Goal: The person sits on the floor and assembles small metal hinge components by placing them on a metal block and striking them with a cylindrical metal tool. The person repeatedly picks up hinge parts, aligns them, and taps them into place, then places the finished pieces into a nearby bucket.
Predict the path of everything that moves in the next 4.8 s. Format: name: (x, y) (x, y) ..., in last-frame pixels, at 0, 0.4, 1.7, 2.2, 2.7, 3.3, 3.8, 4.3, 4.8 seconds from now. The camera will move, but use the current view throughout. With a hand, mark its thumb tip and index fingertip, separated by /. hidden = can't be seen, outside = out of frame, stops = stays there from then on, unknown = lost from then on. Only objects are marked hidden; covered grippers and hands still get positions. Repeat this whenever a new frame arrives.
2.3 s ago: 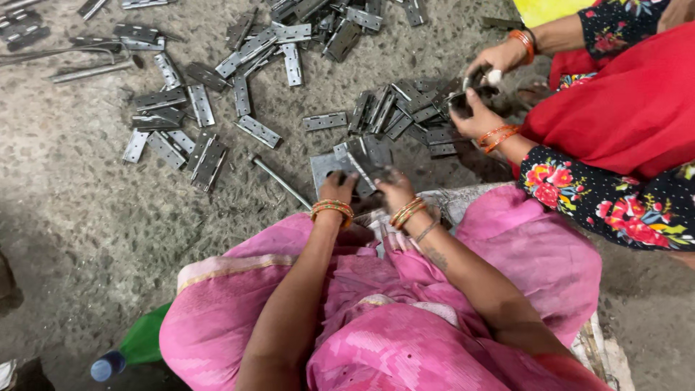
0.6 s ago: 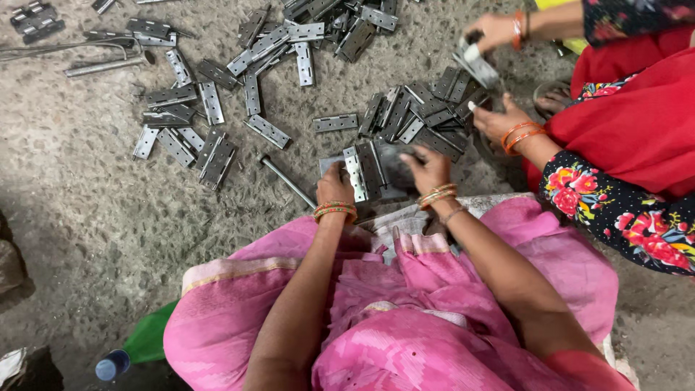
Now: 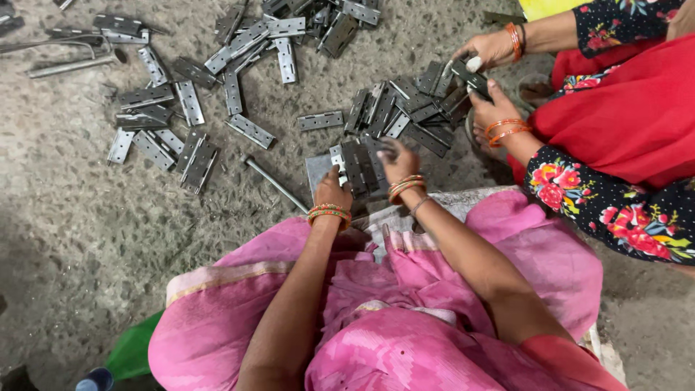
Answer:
stack of metal hinges: (356, 167) (356, 166) (354, 168) (360, 175) (355, 177) (355, 175) (360, 170) (366, 156) (382, 148)
left hand: (348, 181)/(337, 163) (349, 185)/(342, 169) (349, 185)/(342, 171) (356, 180)/(346, 171) (363, 192)/(345, 181) (355, 191)/(335, 170) (359, 183)/(330, 166) (363, 170)/(344, 155) (385, 175)/(376, 152)
right hand: (377, 148)/(380, 132) (424, 147)/(431, 121) (430, 153)/(430, 144) (380, 172)/(377, 167) (367, 194)/(365, 189) (356, 181)/(358, 169) (387, 161)/(405, 150) (392, 147)/(398, 139) (396, 150)/(398, 156)

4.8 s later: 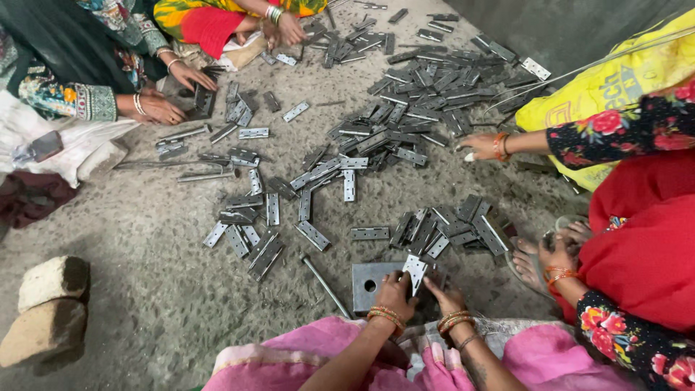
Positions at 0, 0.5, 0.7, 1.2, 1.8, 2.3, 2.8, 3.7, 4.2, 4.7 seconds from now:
long steel bolt striking tool: (327, 287) (327, 287) (327, 287) (327, 287) (327, 287) (320, 286) (319, 294) (380, 291) (392, 286) (387, 289)
stack of metal hinges: (414, 274) (424, 278) (426, 278) (417, 280) (412, 288) (415, 294) (419, 304) (421, 308) stops
left hand: (414, 301)/(407, 277) (423, 307)/(415, 276) (422, 306)/(417, 277) (413, 298)/(397, 270) (400, 300)/(399, 270) (337, 285)/(335, 276) (333, 313)/(324, 312) (404, 346)/(398, 322) (400, 343)/(396, 323) (393, 338)/(389, 318)
right hand: (426, 278)/(430, 283) (429, 286)/(433, 291) (429, 286)/(433, 291) (416, 290)/(426, 274) (402, 299)/(409, 274) (402, 300)/(407, 280) (403, 308)/(411, 283) (407, 315)/(415, 290) stops

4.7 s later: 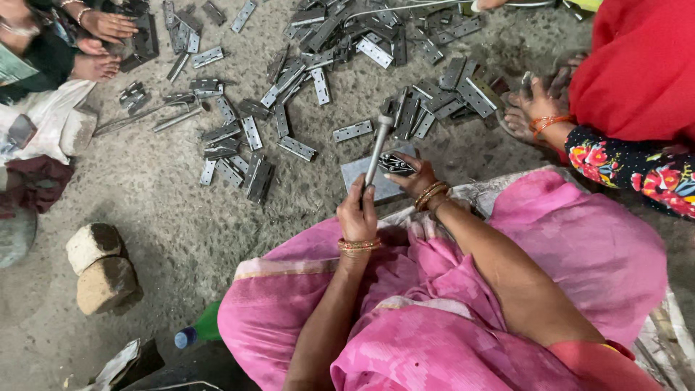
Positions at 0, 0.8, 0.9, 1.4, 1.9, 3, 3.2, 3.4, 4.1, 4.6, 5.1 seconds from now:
long steel bolt striking tool: (375, 162) (379, 171) (377, 169) (386, 169) (322, 191) (327, 179) stops
stack of metal hinges: (395, 165) (399, 166) (399, 165) (396, 165) (394, 163) (394, 155) (401, 167) (404, 160) (348, 192) outside hidden
left hand: (367, 189)/(361, 175) (370, 190)/(365, 178) (369, 188)/(363, 179) (375, 189)/(371, 180) (324, 195)/(321, 195) (394, 172)/(374, 149) (399, 177)/(387, 161) (401, 173)/(394, 153) (344, 225)/(330, 193) outside (94, 387)/(108, 376)
right hand: (384, 174)/(388, 151) (383, 176)/(387, 150) (382, 175)/(387, 151) (383, 175)/(387, 151) (381, 173)/(386, 148) (395, 168)/(410, 169) (394, 167)/(395, 163) (402, 161)/(403, 153) (374, 165)/(367, 140) (382, 170)/(375, 145) (441, 198)/(436, 177)

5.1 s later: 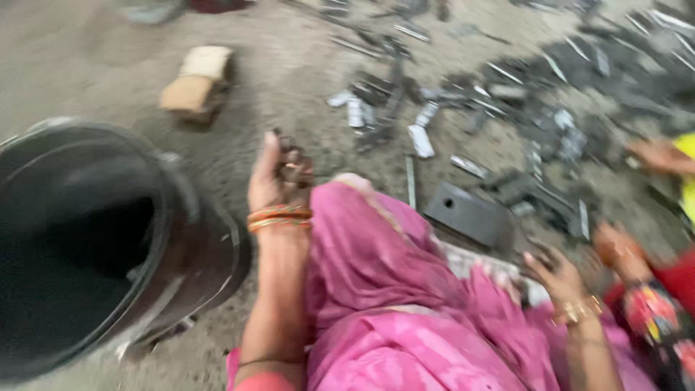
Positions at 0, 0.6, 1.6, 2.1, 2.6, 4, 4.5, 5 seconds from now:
small bunch of metal hinges: hidden (567, 197) (601, 189) (597, 195) (587, 212) (535, 223) (509, 168) (174, 158)
left hand: (267, 138)/(276, 142) (475, 176)/(471, 174) (582, 206)/(618, 171) (574, 206)/(604, 194) (569, 219)/(576, 201) (519, 230)/(530, 217) (505, 169)/(501, 171) (175, 132)/(186, 122)
right hand: (529, 258)/(531, 243) (542, 263)/(543, 255) (558, 230)/(566, 227) (559, 228)/(567, 227) (557, 232)/(566, 233) (528, 234)/(538, 214) (536, 236)/(539, 228) (533, 241)/(537, 237)

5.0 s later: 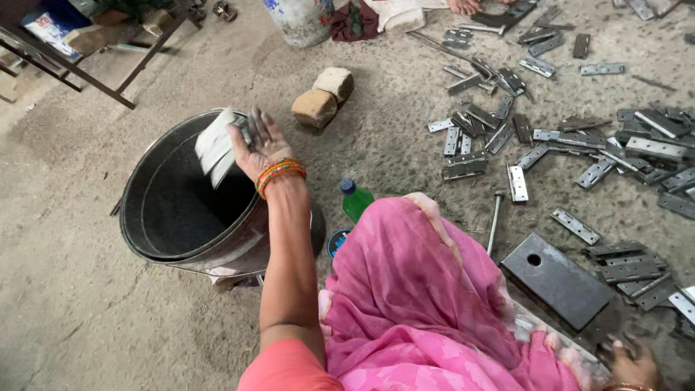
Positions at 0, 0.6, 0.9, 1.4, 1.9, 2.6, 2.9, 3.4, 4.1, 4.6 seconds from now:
stack of metal hinges: hidden (685, 314) (685, 314) outside (693, 315) (670, 300) (678, 352) (633, 332) (630, 338) (621, 334)
left hand: (236, 126)/(250, 120) (483, 173)/(483, 175) (593, 279)/(597, 274) outside (694, 305)/outside (657, 310)/(645, 279) (659, 341)/(666, 319) outside outside (688, 323)/outside
right hand: (613, 336)/(623, 333) (610, 337)/(635, 343) (634, 333)/(669, 350) (661, 335)/(694, 350) (651, 335)/(681, 348) (670, 321)/(683, 331) (687, 340)/(667, 345) (656, 324)/(630, 336) (654, 319)/(640, 325) (635, 325)/(620, 344)

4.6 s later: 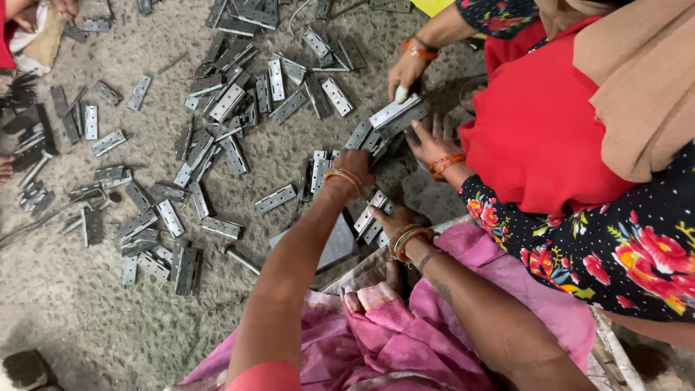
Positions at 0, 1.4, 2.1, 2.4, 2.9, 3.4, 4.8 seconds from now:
stack of metal hinges: (375, 217) (351, 226) (310, 248) (317, 244) (304, 242) (317, 247) (309, 242)
left hand: (371, 176)/(365, 162) (355, 243)/(326, 216) (317, 259)/(298, 245) (324, 251)/(312, 238) (309, 258)/(282, 230) (316, 260)/(304, 233) (318, 251)/(302, 221)
right hand: (367, 209)/(383, 220) (352, 221)/(358, 223) (302, 247)/(307, 241) (310, 239)/(324, 232) (313, 256)/(308, 226) (313, 264)/(312, 235) (305, 262)/(295, 229)

